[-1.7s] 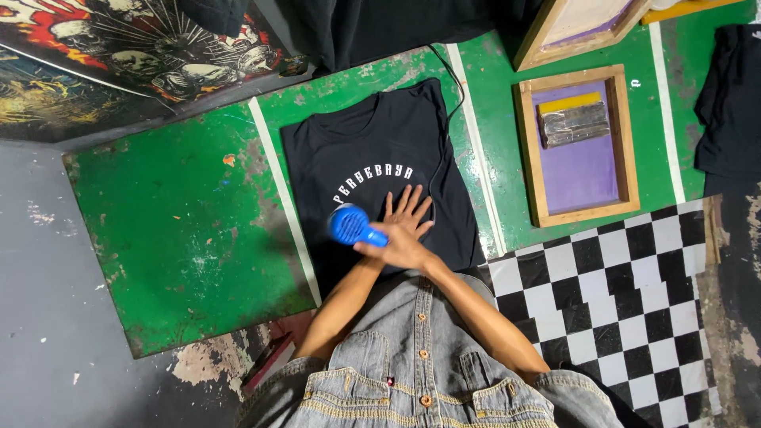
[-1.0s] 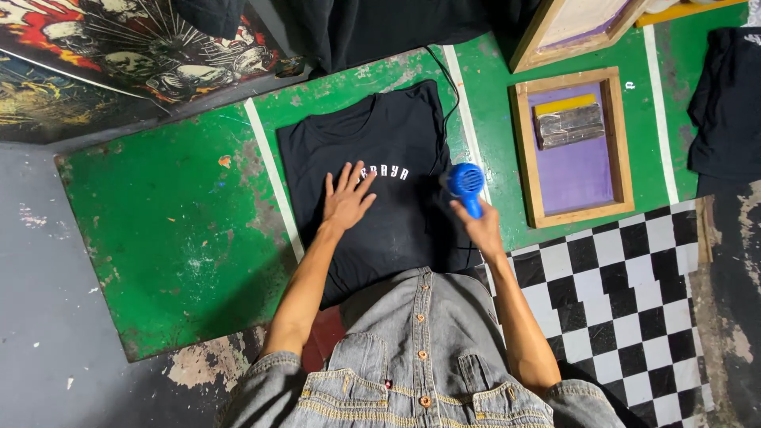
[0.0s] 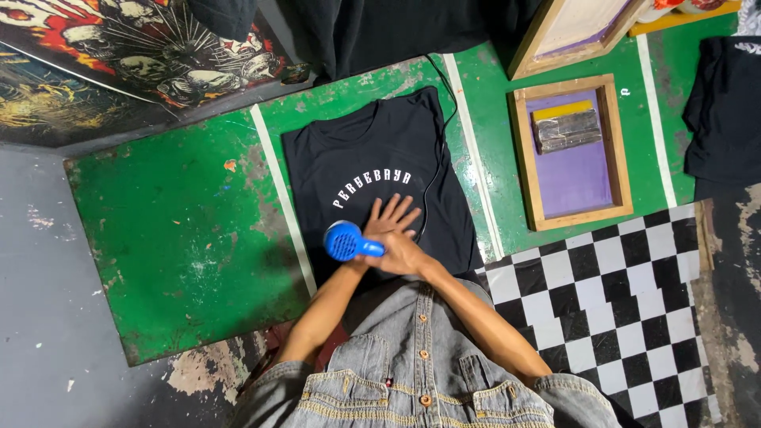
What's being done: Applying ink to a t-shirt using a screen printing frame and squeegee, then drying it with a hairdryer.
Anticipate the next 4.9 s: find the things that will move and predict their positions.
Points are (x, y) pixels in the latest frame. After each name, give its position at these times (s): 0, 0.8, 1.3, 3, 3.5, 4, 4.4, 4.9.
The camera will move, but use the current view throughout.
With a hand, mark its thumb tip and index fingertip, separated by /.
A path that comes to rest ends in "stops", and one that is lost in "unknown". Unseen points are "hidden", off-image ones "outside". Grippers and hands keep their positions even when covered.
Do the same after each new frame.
blue hairdryer: (347, 243) (416, 195) (359, 230) (437, 185) (392, 198) (316, 253) (413, 175) (320, 247)
left hand: (412, 236)/(420, 211) (399, 217)/(392, 193) (388, 250)/(398, 199) (344, 208)/(340, 183) (376, 222)/(375, 204) (372, 236)/(374, 211) (347, 220)/(335, 195) (392, 237)/(388, 211)
right hand: (360, 262)/(367, 253) (403, 216)/(408, 217) (368, 252)/(374, 246) (429, 205)/(433, 207) (389, 222)/(392, 217) (329, 271)/(336, 264) (399, 202)/(404, 203) (335, 254)/(343, 249)

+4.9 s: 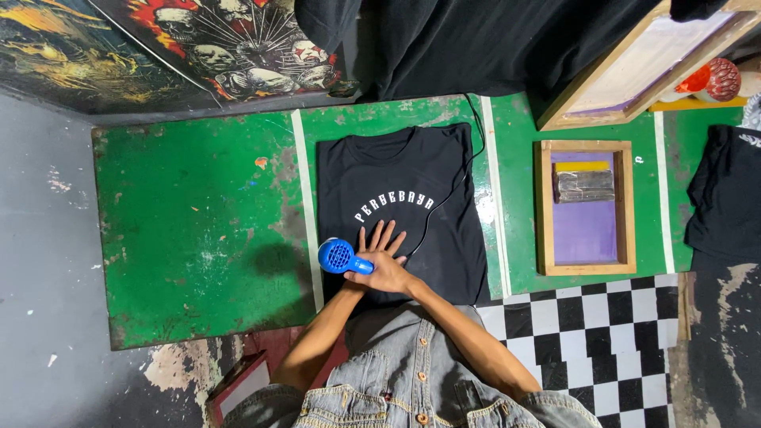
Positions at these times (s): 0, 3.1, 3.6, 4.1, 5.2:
blue hairdryer: (340, 257) (426, 212) (408, 211) (477, 211) (492, 218)
left hand: (404, 257)/(405, 231) (398, 227)/(399, 198) (400, 215)/(410, 211) (386, 212)/(379, 187) (392, 208)/(389, 185)
right hand: (354, 265)/(362, 262) (411, 231)/(418, 235) (399, 235)/(404, 234) (459, 223)/(464, 231) (474, 232)/(477, 237)

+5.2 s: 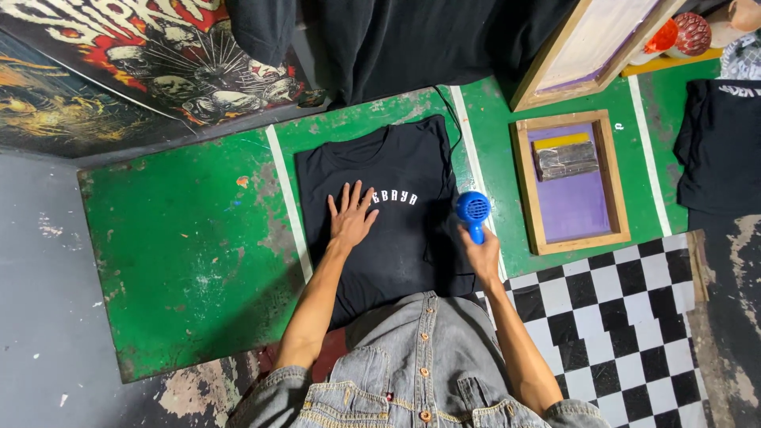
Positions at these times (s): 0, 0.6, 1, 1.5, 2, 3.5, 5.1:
blue hairdryer: (473, 212) (369, 232) (433, 209) (480, 210) (342, 247) (426, 217) (493, 199)
left hand: (377, 213)/(373, 190) (423, 232)/(424, 207) (402, 225)/(397, 211) (391, 216)/(383, 192) (434, 235)/(434, 211) (394, 222)/(398, 198) (364, 212)/(358, 190)
right hand: (457, 227)/(461, 232) (374, 245)/(381, 239) (417, 228)/(424, 231) (461, 223)/(467, 236) (347, 269)/(360, 265) (417, 239)/(423, 242) (471, 213)/(476, 223)

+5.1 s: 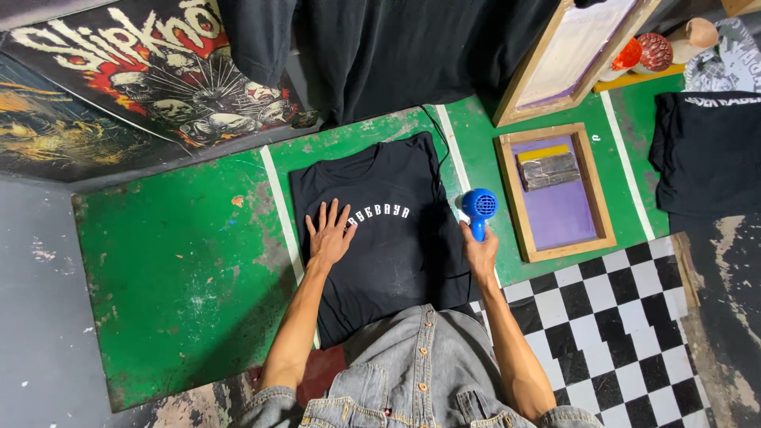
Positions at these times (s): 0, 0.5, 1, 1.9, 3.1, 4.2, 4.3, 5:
blue hairdryer: (479, 208) (337, 259) (397, 230) (342, 255) (363, 225) (428, 215) (391, 220) (421, 216)
left hand: (356, 227)/(349, 207) (410, 260)/(407, 233) (376, 247)/(373, 236) (404, 256)/(399, 230) (390, 255)/(387, 236) (371, 247)/(356, 224) (383, 256)/(369, 234) (352, 246)/(344, 224)
right hand: (459, 222)/(464, 232) (341, 280)/(351, 269) (389, 251)/(396, 251) (353, 274)/(360, 269) (367, 245)/(368, 235) (415, 232)/(420, 233) (383, 241)/(388, 238) (407, 235)/(413, 235)

